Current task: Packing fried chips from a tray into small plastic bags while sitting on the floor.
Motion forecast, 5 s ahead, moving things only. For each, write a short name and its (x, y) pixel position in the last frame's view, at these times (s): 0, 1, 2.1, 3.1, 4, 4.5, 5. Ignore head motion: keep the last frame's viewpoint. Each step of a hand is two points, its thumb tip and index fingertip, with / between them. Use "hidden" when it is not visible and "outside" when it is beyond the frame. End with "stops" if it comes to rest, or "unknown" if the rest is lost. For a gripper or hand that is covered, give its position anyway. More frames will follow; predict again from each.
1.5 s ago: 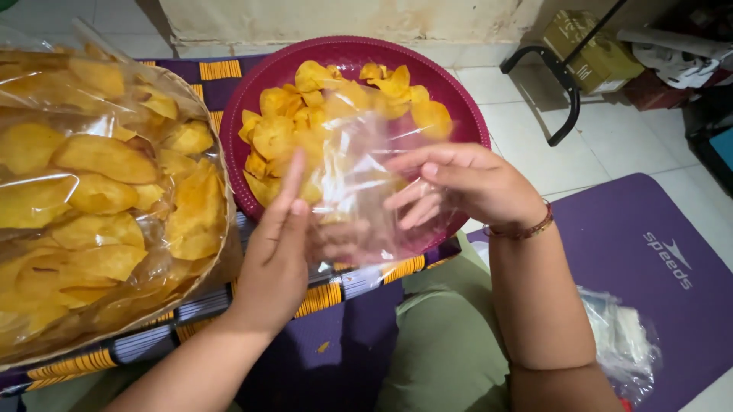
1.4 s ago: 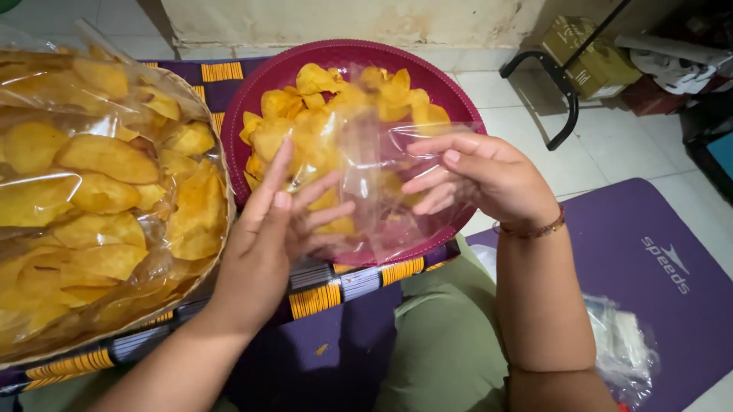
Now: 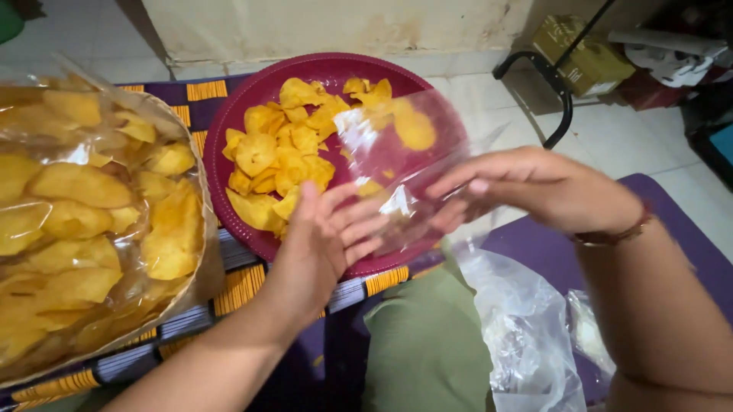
small clear plastic bag: (407, 166) (511, 199) (289, 269) (293, 211) (278, 179) (271, 165) (268, 165)
small yellow fried chip: hidden hidden hidden (338, 124) (297, 191) (279, 197) (278, 198)
translucent white plastic wrapper: (525, 332) (533, 343) (476, 340) hidden hidden hidden hidden
left hand: (300, 187)/(362, 185) (524, 338)/(513, 302) (280, 295)/(287, 257) (298, 241)/(290, 213) (214, 214)/(273, 178) (273, 226)/(278, 185) (257, 222)/(275, 184)
right hand: (475, 188)/(434, 188) (559, 186)/(515, 180) (290, 120)/(272, 119) (355, 145)/(340, 90) (310, 160)/(310, 160) (355, 142)/(338, 128) (359, 188)/(352, 182)

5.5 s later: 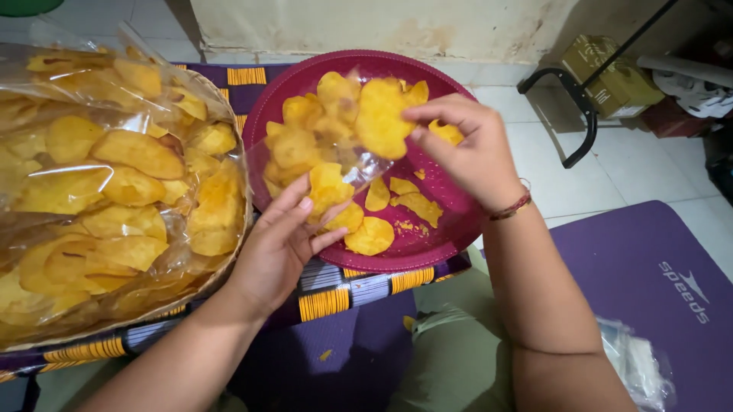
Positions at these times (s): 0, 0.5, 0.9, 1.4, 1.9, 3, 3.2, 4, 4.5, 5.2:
small clear plastic bag: (321, 154) (327, 178) (322, 173) (330, 181) (330, 180) (333, 193) (327, 188) (310, 171) (318, 181) (323, 181)
small yellow fried chip: (328, 189) (333, 221) (327, 214) (333, 220) (332, 219) hidden hidden hidden hidden hidden
large oval fried chip: (384, 118) (344, 174) (339, 170) (349, 187) (353, 184) (346, 199) (337, 195) (283, 179) (289, 175) (300, 179)
left hand: (307, 206)/(326, 170) (328, 220)/(342, 189) (319, 209)/(324, 176) (337, 225)/(344, 188) (333, 220)/(339, 189) (351, 229)/(362, 213) (343, 224)/(351, 207) (325, 204)/(324, 188) (316, 195)/(313, 187) (325, 211)/(316, 184)
right hand: (416, 137)/(408, 115) (378, 168)/(367, 153) (377, 159)/(377, 148) (376, 193)/(367, 167) (376, 193)/(378, 189) (375, 209)/(356, 184) (383, 226)/(356, 186) (393, 179)/(383, 174) (403, 206)/(385, 204) (403, 203)/(386, 206)

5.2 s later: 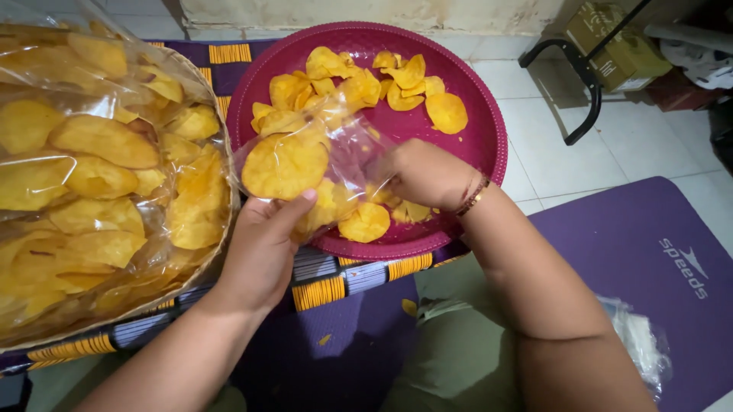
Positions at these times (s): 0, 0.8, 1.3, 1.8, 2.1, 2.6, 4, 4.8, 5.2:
small clear plastic bag: (309, 166) (312, 165) (311, 162) (316, 166) (318, 162) (306, 157) (292, 142) stops
large oval fried chip: (285, 165) (285, 164) (283, 164) (291, 166) (291, 160) (277, 162) (259, 153) stops
broken fried chip pieces: hidden (401, 110) (367, 138) (369, 181) (345, 189) (332, 187) (323, 176) hidden hidden
left hand: (313, 198)/(303, 169) (308, 197)/(313, 185) (306, 196)/(317, 176) (310, 205)/(333, 168) (309, 198)/(324, 174) (298, 193)/(302, 163) (282, 195)/(300, 151) (280, 194)/(304, 155) (279, 195)/(303, 161)
right hand: (397, 187)/(379, 190) (414, 112)/(410, 100) (380, 136)/(376, 127) (417, 163)/(408, 160) (409, 216)/(408, 202) (420, 142)/(420, 144) (411, 163)/(394, 161) (413, 174)/(415, 167) (395, 178)/(387, 174)

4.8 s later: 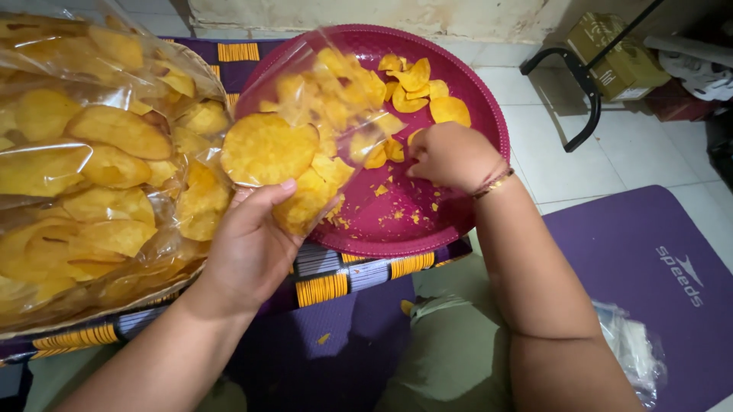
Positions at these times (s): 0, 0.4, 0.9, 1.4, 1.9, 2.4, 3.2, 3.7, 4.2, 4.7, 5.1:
small clear plastic bag: (304, 137) (307, 137) (309, 140) (314, 149) (318, 171) (317, 150) (315, 141) (314, 142) (314, 142) (319, 144) (321, 145)
large oval fried chip: (269, 149) (271, 150) (276, 153) (283, 158) (303, 168) (287, 157) (282, 154) (280, 155) (281, 157) (286, 156) (288, 158)
left hand: (290, 188)/(314, 150) (289, 188)/(313, 156) (296, 191)/(320, 164) (305, 189)/(307, 160) (314, 206)/(324, 181) (300, 196)/(319, 162) (297, 194)/(314, 155) (296, 196)/(311, 156) (297, 198)/(319, 168) (300, 196)/(321, 168) (309, 193)/(312, 159)
right hand: (418, 173)/(420, 167) (400, 177)/(392, 173) (397, 189)/(378, 180) (418, 110)/(416, 93) (361, 152)/(351, 135) (399, 146)/(387, 145) (359, 204)/(348, 189) (380, 211)/(367, 213) (389, 216)/(365, 233) (395, 222)/(371, 204) (376, 222)/(372, 208)

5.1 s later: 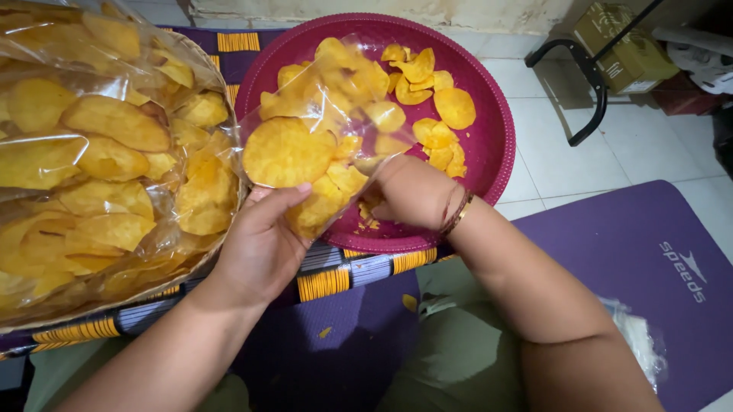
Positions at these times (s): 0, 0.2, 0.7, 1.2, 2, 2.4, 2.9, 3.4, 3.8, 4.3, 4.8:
small clear plastic bag: (323, 140) (322, 140) (321, 146) (325, 159) (338, 132) (348, 151) (345, 158) (309, 130) (305, 133) (312, 145) (338, 158)
large oval fried chip: (289, 152) (290, 154) (293, 155) (304, 163) (322, 162) (346, 182) (345, 196) (312, 172) (312, 177) (317, 182) hidden
handful of fried chip pieces: hidden hidden hidden hidden hidden hidden hidden (382, 166) (397, 161) (398, 147) (387, 80)
left hand: (310, 188)/(313, 154) (311, 186)/(314, 150) (316, 193)/(317, 163) (318, 200)/(333, 180) (322, 181)/(323, 150) (335, 187)/(324, 137) (346, 206)/(359, 146) (314, 183)/(311, 127) (313, 183)/(309, 131) (317, 187)/(316, 138) (336, 200)/(337, 153)
right hand: (377, 218)/(374, 204) (383, 217)/(376, 203) (420, 151)/(422, 138) (388, 127)/(382, 111) (402, 114)/(380, 123) (408, 118)/(382, 129) (401, 118)/(382, 125) (411, 190)/(369, 151) (409, 177)/(413, 166) (415, 157)/(402, 127) (424, 84)/(423, 62)

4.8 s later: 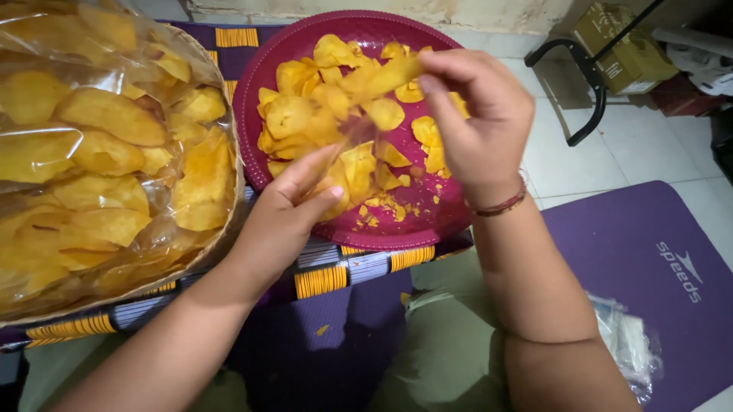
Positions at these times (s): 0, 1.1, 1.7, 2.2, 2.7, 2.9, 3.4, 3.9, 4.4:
small clear plastic bag: (338, 154) (335, 156) (340, 162) (366, 183) (349, 107) (345, 115) (300, 115) (226, 38) (152, 30)
handful of fried chip pieces: (387, 77) (354, 159) (338, 152) hidden hidden hidden hidden hidden hidden
left hand: (335, 196)/(337, 150) (318, 182)/(333, 138) (294, 158)/(312, 139) (269, 158)/(293, 145) (295, 164)/(291, 171) (316, 186)/(298, 175) (292, 174)/(280, 122) (342, 215)/(221, 113) outside
right hand: (424, 81)/(424, 59) (387, 127)/(373, 127) (395, 118)/(372, 112) (416, 126)/(402, 118) (412, 123)/(410, 122) (409, 128)/(430, 124) (383, 101)/(390, 49) (271, 52)/(266, 8) (168, 10)/outside

